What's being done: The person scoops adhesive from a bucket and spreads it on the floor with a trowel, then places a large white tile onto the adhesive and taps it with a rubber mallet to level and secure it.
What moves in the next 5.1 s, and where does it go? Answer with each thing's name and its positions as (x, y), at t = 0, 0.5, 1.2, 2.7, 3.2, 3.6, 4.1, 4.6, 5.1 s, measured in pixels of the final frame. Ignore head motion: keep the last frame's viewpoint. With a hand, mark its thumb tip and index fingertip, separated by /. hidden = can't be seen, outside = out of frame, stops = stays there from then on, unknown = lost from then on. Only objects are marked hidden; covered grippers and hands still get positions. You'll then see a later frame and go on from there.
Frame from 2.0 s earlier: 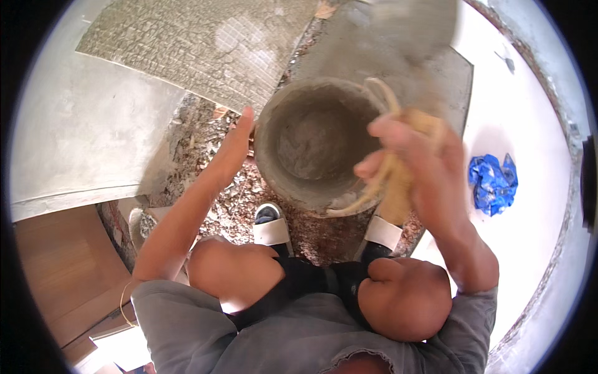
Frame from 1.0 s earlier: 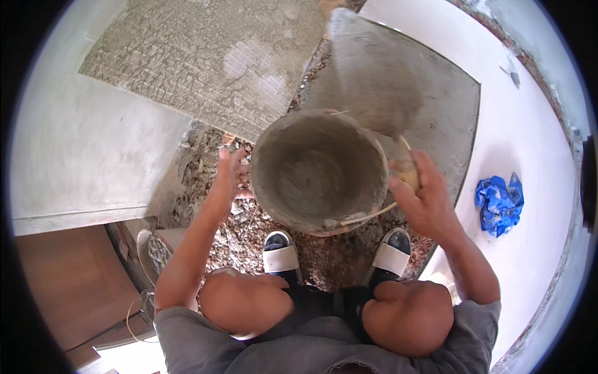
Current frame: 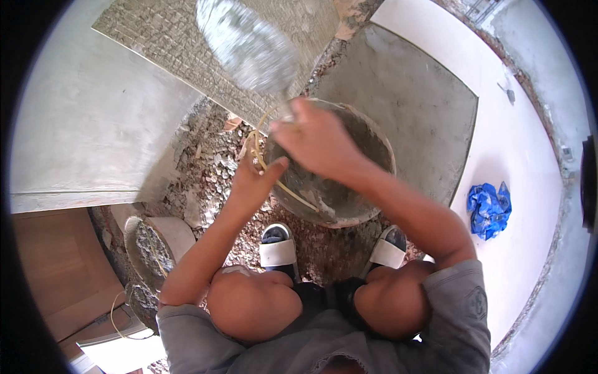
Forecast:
mortar bucket with yellow handle: (330, 164) (359, 173) (377, 180) (323, 190) (303, 215) (328, 200) (302, 220) (306, 215) (313, 213)
trowel with wooden handle: (271, 79) (375, 153) (366, 184) (411, 155) (390, 116) (379, 102) (444, 100) (456, 103) (374, 57)
left hand: (283, 162)/(265, 149) (325, 139)/(313, 135) (356, 136)/(340, 130) (257, 170)/(256, 171) (224, 238)/(226, 229) (261, 214)/(258, 206) (238, 223)/(219, 231) (245, 206)/(222, 211) (248, 203)/(225, 209)
right hand: (277, 126)/(295, 119) (380, 184)/(386, 179) (385, 210)/(386, 202) (423, 176)/(420, 182) (403, 134)/(408, 132) (389, 111)/(396, 113) (446, 104)/(448, 116) (460, 105)/(452, 111) (375, 64)/(377, 67)

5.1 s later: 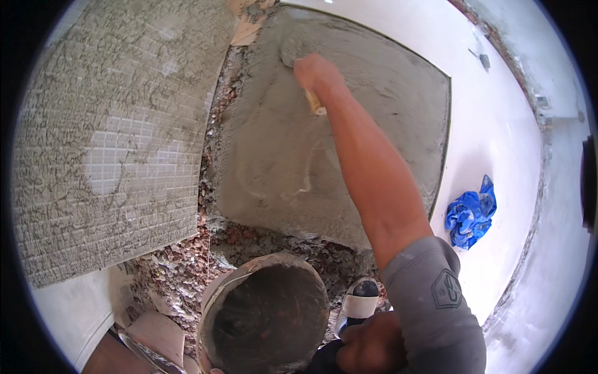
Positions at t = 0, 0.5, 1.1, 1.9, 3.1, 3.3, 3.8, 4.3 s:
trowel with wooden handle: (295, 58) (429, 148) (432, 143) (434, 92) (314, 157) (348, 212) (369, 176) (403, 236)
left hand: (199, 350)/(185, 339) (195, 343)/(177, 332) (195, 350)/(178, 342) (192, 361)/(189, 344) (214, 372)/(204, 354) (212, 371)/(202, 352) (202, 361)/(194, 343) (208, 361)/(197, 339)
right hand: (297, 69)/(303, 70) (433, 156)/(426, 174) (447, 143)/(445, 153) (438, 93)/(438, 107) (334, 151)/(348, 146) (368, 221)/(375, 212) (379, 199)/(381, 180) (405, 250)/(408, 234)

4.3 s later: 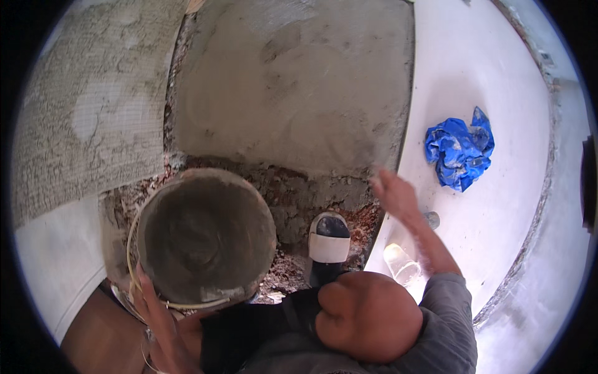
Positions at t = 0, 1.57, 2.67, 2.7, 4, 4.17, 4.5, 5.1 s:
mortar bucket with yellow handle: (206, 238) (212, 243) (212, 244) (211, 244) (158, 260) (129, 254) (112, 239) (121, 247)
trowel with wooden handle: (369, 164) (239, 262) (253, 193) (246, 195) (362, 127) (370, 108) (377, 108) (357, 79)
left hand: (139, 273)/(142, 258) (174, 275)/(166, 256) (172, 275)/(173, 264) (171, 275)/(171, 263) (109, 302)/(111, 288) (99, 303)/(100, 290) (105, 290)/(107, 285) (145, 313)/(153, 296)
right hand: (372, 180)/(377, 163) (276, 262)/(271, 252) (303, 211)/(294, 194) (287, 214)/(277, 199) (383, 163)/(375, 152) (389, 144)/(385, 135) (390, 148)/(393, 129) (372, 94)/(383, 93)

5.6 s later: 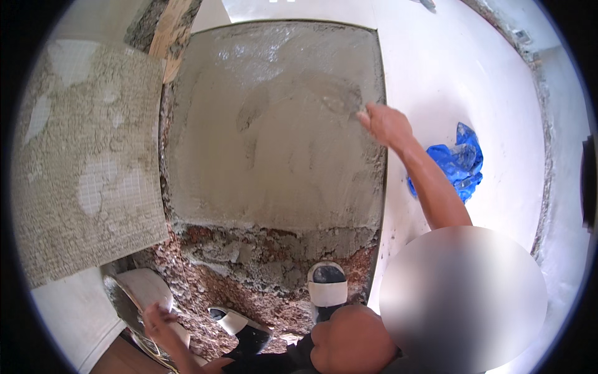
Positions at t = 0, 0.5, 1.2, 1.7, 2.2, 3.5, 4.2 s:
trowel with wooden handle: (348, 103) (363, 77) (246, 117) (218, 136) (219, 213) (349, 239) (250, 233)
left hand: (148, 309)/(154, 304) (123, 324)/(143, 322) (176, 325)/(200, 321) (142, 355)/(149, 350) (138, 354)/(149, 352) (138, 354)/(154, 359) (144, 362)/(154, 359)
right hand: (361, 115)/(372, 114) (373, 83)/(383, 90) (253, 124)/(270, 132) (227, 141)/(247, 144) (219, 237)/(234, 226) (346, 260)/(343, 265) (256, 257)/(264, 260)

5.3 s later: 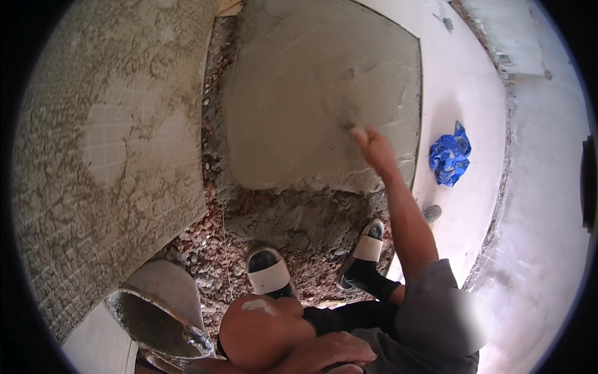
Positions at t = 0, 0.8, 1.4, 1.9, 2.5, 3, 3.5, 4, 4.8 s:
trowel with wooden handle: (346, 117) (408, 99) (402, 127) (399, 68) (295, 27) (307, 154) (344, 155) (346, 158) outside
left hand: outside/(367, 356) (373, 300)/(391, 282) (372, 289)/(388, 275) (364, 301)/(381, 283) (350, 300)/(368, 283) (335, 332)/(359, 317) outside/(357, 368) outside outside
right hand: (355, 132)/(367, 130) (414, 110)/(412, 123) (406, 142)/(413, 143) (403, 68)/(396, 78) (304, 31)/(308, 51) (331, 175)/(339, 175) (343, 194)/(356, 185) (364, 202)/(373, 190) outside

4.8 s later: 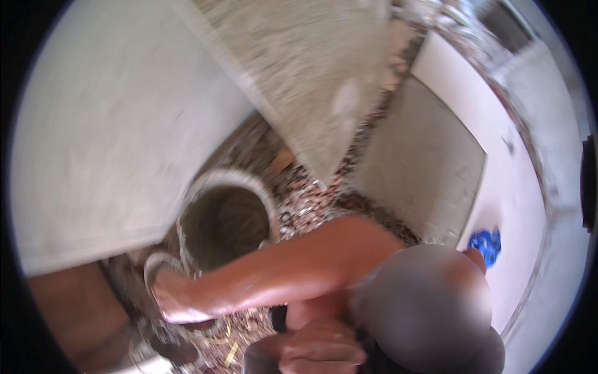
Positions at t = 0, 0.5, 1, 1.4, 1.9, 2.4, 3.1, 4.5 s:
trowel with wooden handle: (173, 280) (182, 281) (192, 281) (199, 281) (199, 281) (199, 281) (199, 281) hidden
large tile with mortar-coated back: (304, 65) (304, 65) (304, 65) (304, 65) (306, 52) (320, 43) (372, 46) (342, 69)
left hand: outside/(340, 368) (274, 347)/(326, 328) (357, 237)/(366, 246) (208, 140)/(203, 117) (174, 24)/(187, 23) (267, 10)/(234, 36) (387, 90)/(377, 107) (152, 233)/(150, 197)
right hand: (177, 300)/(181, 298) (203, 255)/(208, 232) (360, 207)/(355, 199) (447, 232)/(447, 222) (445, 226)/(440, 221) (486, 139)/(482, 117) (470, 90)/outside (501, 11)/(472, 1)

